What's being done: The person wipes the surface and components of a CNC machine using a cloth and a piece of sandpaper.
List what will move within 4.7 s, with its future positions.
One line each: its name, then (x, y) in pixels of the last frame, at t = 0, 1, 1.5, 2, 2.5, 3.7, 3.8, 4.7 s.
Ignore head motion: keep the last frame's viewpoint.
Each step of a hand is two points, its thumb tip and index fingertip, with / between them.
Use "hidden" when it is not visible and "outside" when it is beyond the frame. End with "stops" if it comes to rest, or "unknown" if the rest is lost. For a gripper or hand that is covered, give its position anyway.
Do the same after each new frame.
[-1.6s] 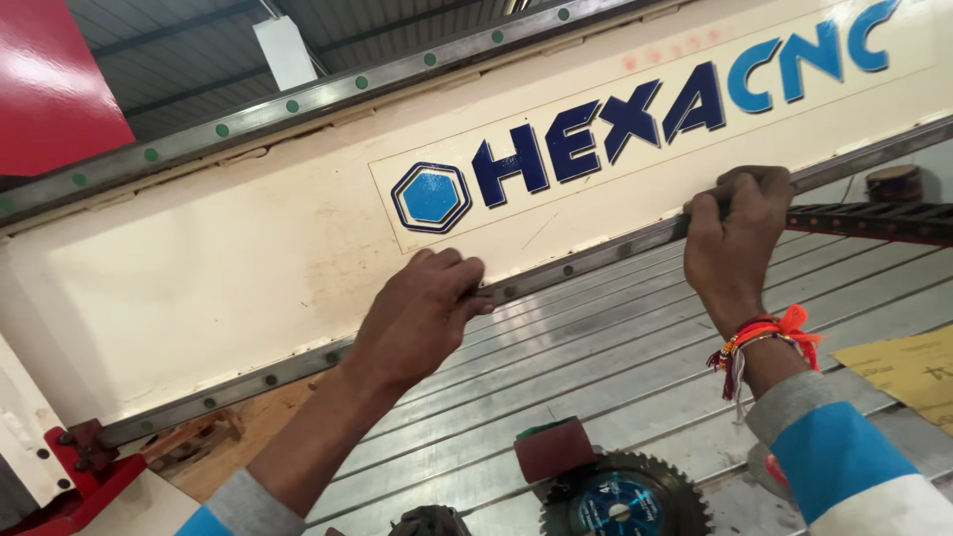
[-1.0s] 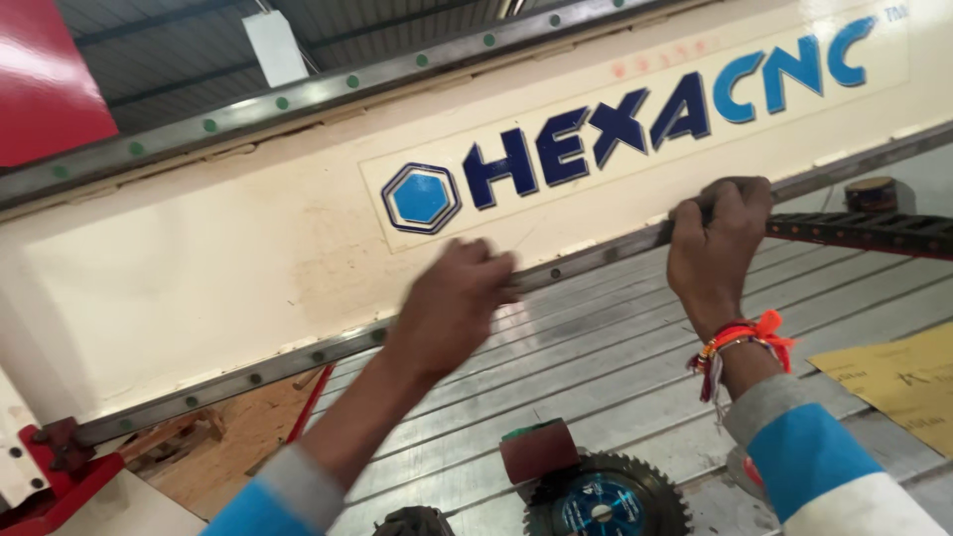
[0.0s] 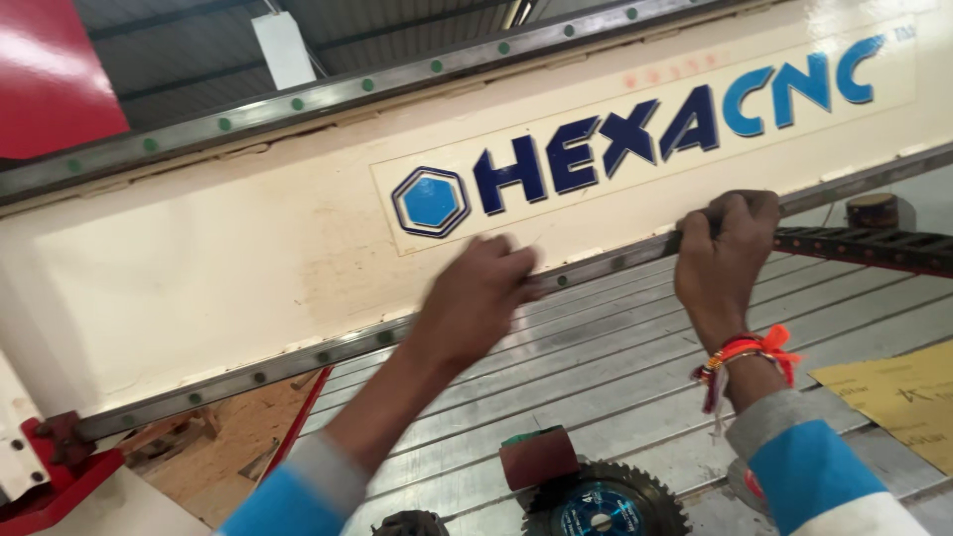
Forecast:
small dark folded sandpaper piece: (530, 283) (518, 286) (508, 293) (553, 281) (615, 260) (579, 271) (503, 296) (544, 280)
left hand: (541, 292)/(524, 280) (531, 296)/(519, 284) (523, 300)/(512, 287) (563, 290)/(557, 274) (617, 269)/(608, 258) (590, 278)/(577, 267) (524, 304)/(507, 291) (550, 288)/(538, 276)

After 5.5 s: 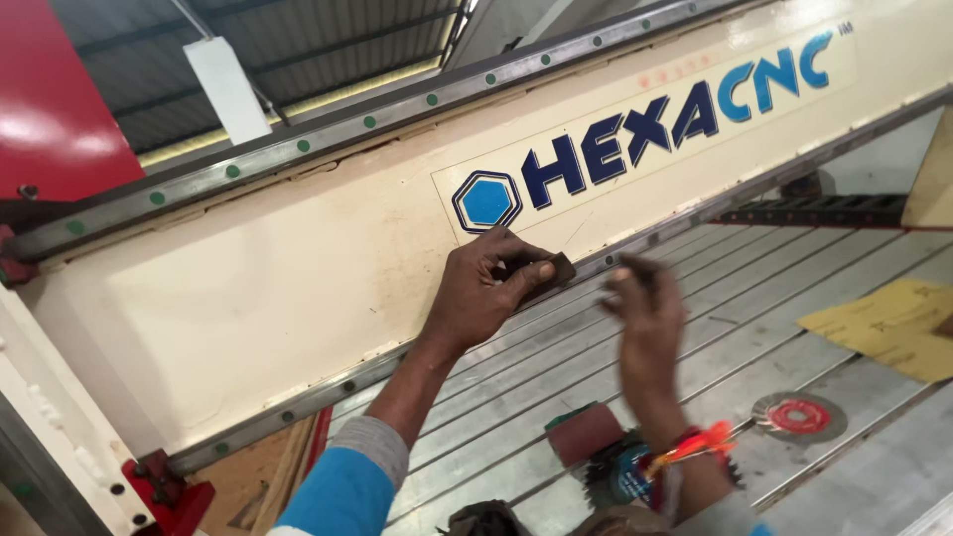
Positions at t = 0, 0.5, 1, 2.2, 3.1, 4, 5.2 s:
small dark folded sandpaper piece: (554, 271) (612, 312) (620, 298) (612, 267) (612, 270) (597, 283) (679, 231)
left hand: (549, 270)/(552, 260) (552, 278)/(562, 264) (556, 277)/(575, 256) (613, 180)/(614, 188) (662, 146)/(665, 164) (657, 145)/(661, 164) (658, 142)/(655, 162)
right hand: (626, 269)/(623, 261) (633, 292)/(622, 290) (633, 275)/(622, 287) (631, 258)/(613, 271) (627, 263)/(607, 277) (628, 261)/(606, 277) (697, 216)/(675, 233)

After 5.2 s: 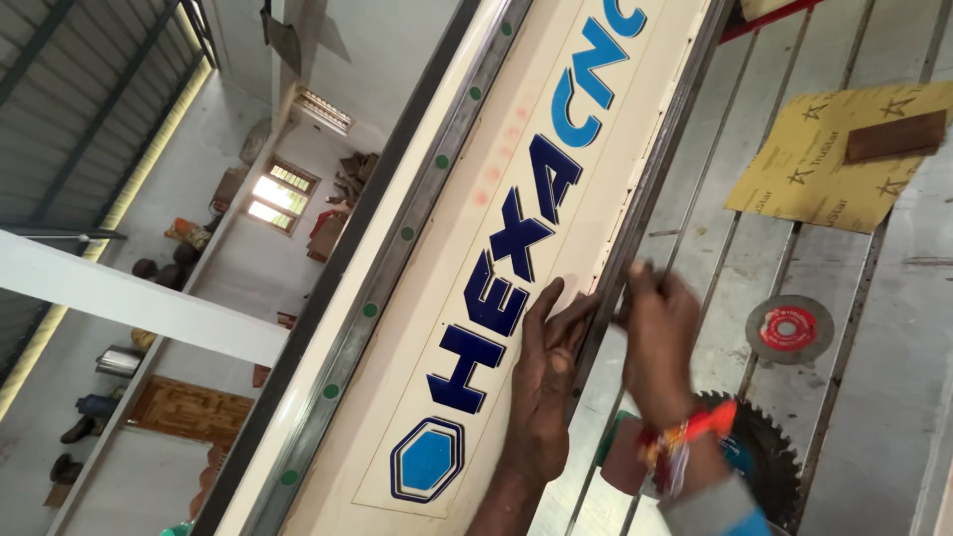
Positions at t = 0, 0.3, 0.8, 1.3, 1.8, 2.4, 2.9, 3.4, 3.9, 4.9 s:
small dark folded sandpaper piece: (624, 298) (608, 341) (630, 261) (643, 247) (649, 234) (662, 192) (733, 150) (742, 201) (734, 231) (723, 178)
left hand: (552, 350)/(557, 286) (555, 334)/(556, 277) (568, 310)/(558, 251) (559, 368)/(555, 352) (607, 340)/(583, 315) (627, 299)/(580, 245) (693, 115)/(644, 97) (706, 135)/(626, 87) (701, 148)/(633, 112) (708, 142)/(644, 109)
right hand: (634, 275)/(620, 296) (625, 295)/(611, 312) (636, 231)/(625, 255) (634, 223)/(631, 252) (645, 205)/(644, 240) (654, 163)/(659, 199) (719, 113)/(720, 148) (733, 170)/(729, 196) (722, 211)/(719, 234) (713, 150)/(709, 180)

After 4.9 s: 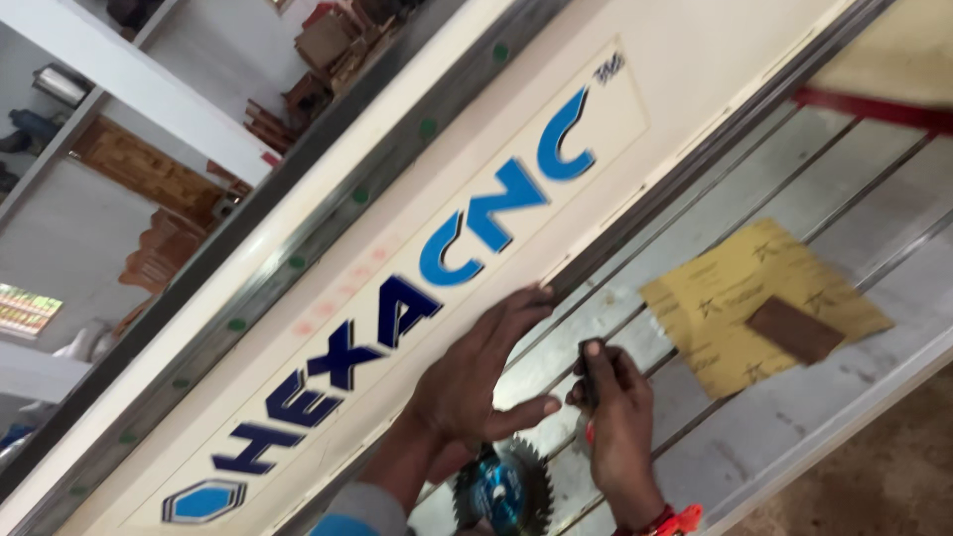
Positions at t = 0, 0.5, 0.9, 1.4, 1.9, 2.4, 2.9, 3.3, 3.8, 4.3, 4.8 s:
small dark folded sandpaper piece: (588, 372) (490, 450) (481, 438) (463, 414) (513, 341) (493, 372) (444, 430) (456, 412) (454, 423) (449, 417) (461, 393)
left hand: (554, 406)/(543, 315) (496, 412)/(499, 320) (426, 526)/(439, 461) (438, 504)/(434, 440) (435, 488)/(419, 414) (437, 486)/(424, 413) (436, 484)/(427, 415) (444, 489)/(434, 421) (445, 487)/(438, 420) (443, 485)/(436, 415) (444, 482)/(431, 408)
right hand: (595, 346)/(581, 361) (500, 428)/(491, 431) (495, 426)/(489, 419) (480, 395)/(472, 404) (509, 345)/(499, 365) (507, 361)/(492, 375) (466, 399)/(456, 421) (480, 390)/(469, 412) (464, 399)/(457, 420) (462, 397)/(456, 411) (480, 374)/(474, 386)

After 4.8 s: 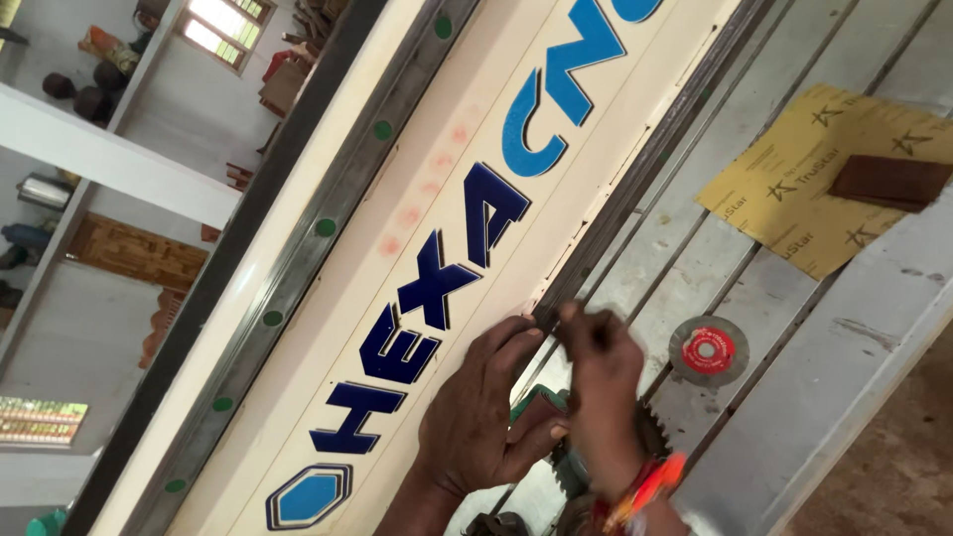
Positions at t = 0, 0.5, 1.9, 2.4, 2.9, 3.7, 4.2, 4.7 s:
small dark folded sandpaper piece: (560, 328) (619, 256) (621, 217) (618, 239) (614, 239) (655, 217) outside (883, 388)
left hand: (568, 425)/(533, 332) (570, 425)/(535, 334) (567, 419)/(525, 330) (562, 425)/(524, 335) (553, 423)/(519, 334) (560, 416)/(532, 332) (599, 412)/(558, 309) (612, 387)/(574, 311)
right hand: (581, 296)/(573, 318) (621, 244)/(610, 277) (627, 211)/(615, 254) (619, 237)/(607, 265) (616, 232)/(601, 268) (659, 193)/(649, 225) (869, 486)/(858, 469) (925, 271)/(909, 267)

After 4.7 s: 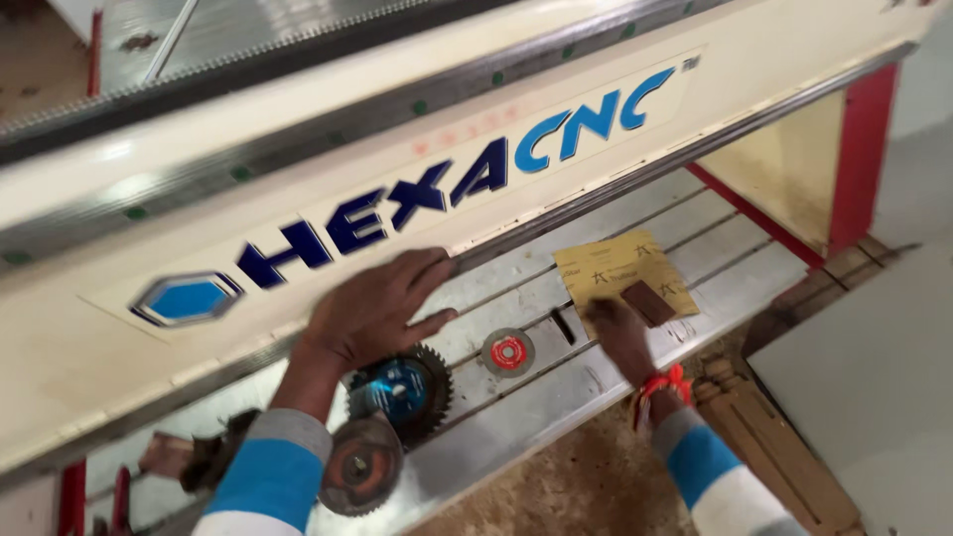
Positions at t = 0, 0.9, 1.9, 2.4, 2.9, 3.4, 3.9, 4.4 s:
yellow-backed sandpaper sheet: (622, 280) (622, 280) (602, 290) (593, 285) (590, 291) (640, 232) (711, 292) (747, 316)
brown rectangular sandpaper piece: (648, 304) (682, 306) (551, 357) (551, 357) (551, 357) (551, 357) (551, 357) hidden
left hand: (449, 312)/(444, 258) (439, 345)/(426, 293) (565, 401)/(526, 409) (611, 507)/(584, 522) (644, 415)/(607, 421) (691, 383)/(654, 383) (786, 375)/(730, 344) (809, 434)/(747, 394)
right hand: (595, 309)/(590, 304) (701, 306)/(685, 310) (665, 316)/(666, 313) (649, 310)/(660, 302) (635, 312)/(646, 300) (689, 270)/(695, 265) (817, 427)/(820, 399) (946, 248)/(923, 203)

